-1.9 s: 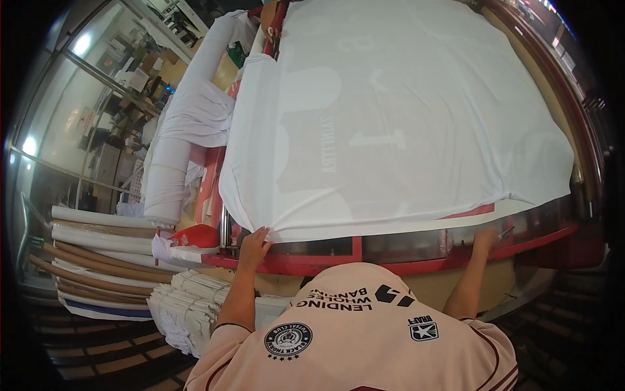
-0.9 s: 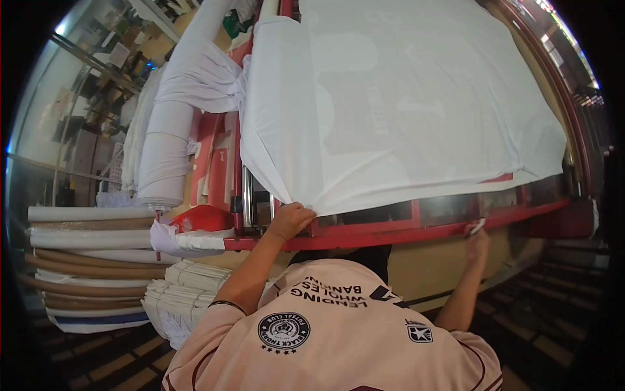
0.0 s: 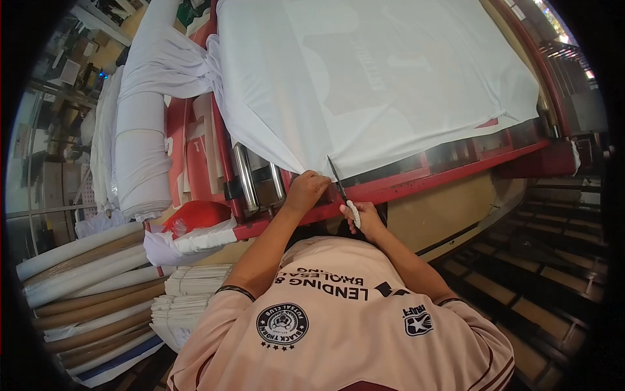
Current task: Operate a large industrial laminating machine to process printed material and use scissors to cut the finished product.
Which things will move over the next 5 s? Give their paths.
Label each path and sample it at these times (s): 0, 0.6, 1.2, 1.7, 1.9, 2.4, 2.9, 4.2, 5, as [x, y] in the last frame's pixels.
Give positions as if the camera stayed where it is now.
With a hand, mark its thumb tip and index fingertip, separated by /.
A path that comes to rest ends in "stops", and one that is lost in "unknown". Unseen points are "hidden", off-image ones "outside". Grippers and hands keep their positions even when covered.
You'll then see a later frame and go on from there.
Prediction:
white-handled scissors: [345, 196] [330, 154] [322, 117] [314, 96] [309, 80] [300, 56] [292, 34] [278, 2] outside
white fabric sheet with printed paper backing: [391, 64] [397, 50] [386, 41] [384, 37] [376, 36] [369, 33] [369, 31] [373, 23] [371, 24]
left hand: [328, 184]/[330, 179] [326, 182]/[326, 177] [331, 183]/[333, 152] [333, 183]/[336, 152] [333, 185]/[337, 152] [334, 187]/[340, 154] [335, 184]/[340, 151] [345, 201]/[357, 180] [346, 200]/[351, 177]
right hand: [341, 204]/[347, 217] [330, 162]/[337, 179] [322, 119]/[329, 139] [309, 93]/[320, 110] [304, 80]/[315, 97] [295, 53]/[306, 67] [285, 31]/[296, 42] outside/[278, 5] outside/[271, 3]

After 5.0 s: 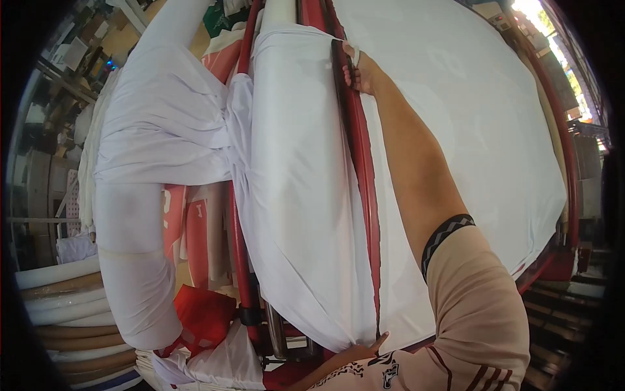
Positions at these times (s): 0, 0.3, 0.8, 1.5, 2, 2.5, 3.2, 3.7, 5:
white-handled scissors: [350, 57] [379, 98] [488, 313] [488, 304] stops
white fabric sheet with printed paper backing: [459, 142] [468, 150] [506, 197] [484, 183] [512, 201] [521, 194] [588, 260] [583, 266] [561, 199]
long brown cardboard tube: hidden hidden hidden hidden hidden hidden [551, 174] [551, 174] [557, 162]
left hand: [376, 356]/[385, 331] [375, 352]/[382, 329] [394, 320]/[381, 296] [363, 306]/[340, 305] [355, 301]/[321, 300] [368, 308]/[341, 301] [521, 363]/[523, 342] [548, 313]/[552, 296] [547, 253]/[540, 243]
right hand: [343, 45]/[345, 65] [375, 97]/[371, 116] [472, 320]/[473, 321] [485, 303]/[486, 299] [525, 255]/[517, 253] [541, 244]/[541, 244] [603, 201]/[600, 195] [531, 281]/[527, 278] [555, 224]/[563, 217]

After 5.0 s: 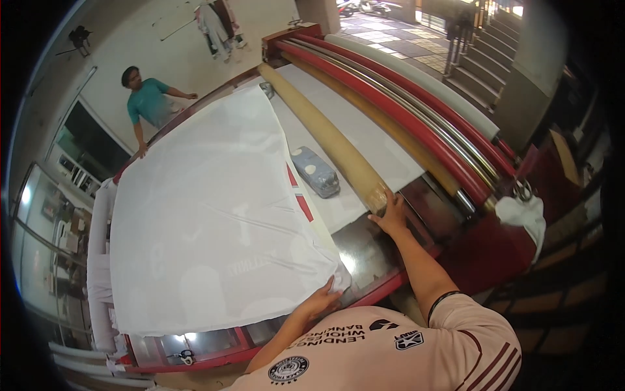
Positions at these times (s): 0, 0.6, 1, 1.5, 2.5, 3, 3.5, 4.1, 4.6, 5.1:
white fabric sheet with printed paper backing: [215, 225] [213, 207] [207, 213] [203, 213] [207, 212] [208, 216] [198, 225] [196, 233] [199, 236] [194, 234]
long brown cardboard tube: [322, 132] [328, 132] [328, 130] [334, 117] [374, 73] [385, 73] [356, 80] stops
left hand: [339, 289]/[326, 278] [344, 241]/[328, 223] [299, 270]/[278, 268] [301, 271]/[280, 267] [305, 282]/[289, 273] [302, 282]/[288, 273] [271, 289]/[257, 279] [242, 307]/[229, 298] [237, 314]/[227, 304] [235, 314]/[226, 305]
right hand: [373, 216]/[389, 188] [374, 215]/[390, 189] [376, 212]/[392, 186] [388, 191]/[403, 164] [443, 139]/[451, 115] [460, 125]/[464, 116] [371, 228]/[376, 215] [336, 244]/[341, 243] [346, 262]/[351, 258] [346, 263]/[349, 259]

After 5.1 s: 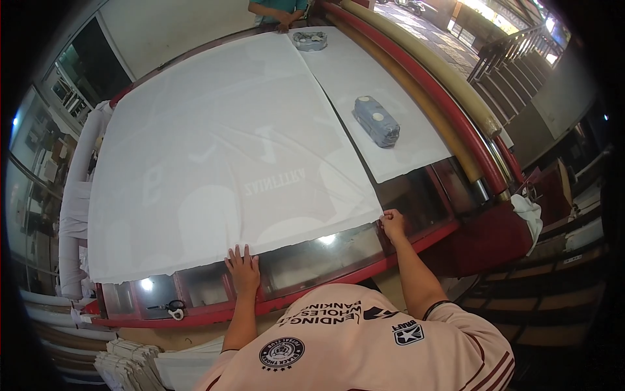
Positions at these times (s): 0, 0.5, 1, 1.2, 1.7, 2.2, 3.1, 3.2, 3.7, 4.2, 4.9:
left hand: [255, 257]/[245, 246] [254, 257]/[245, 246] [254, 257]/[241, 247] [253, 257]/[241, 246] [246, 252]/[233, 240] [245, 252]/[233, 241] stops
right hand: [381, 217]/[383, 214] [380, 218]/[385, 214] [380, 236]/[397, 219] [375, 237]/[394, 220] unknown

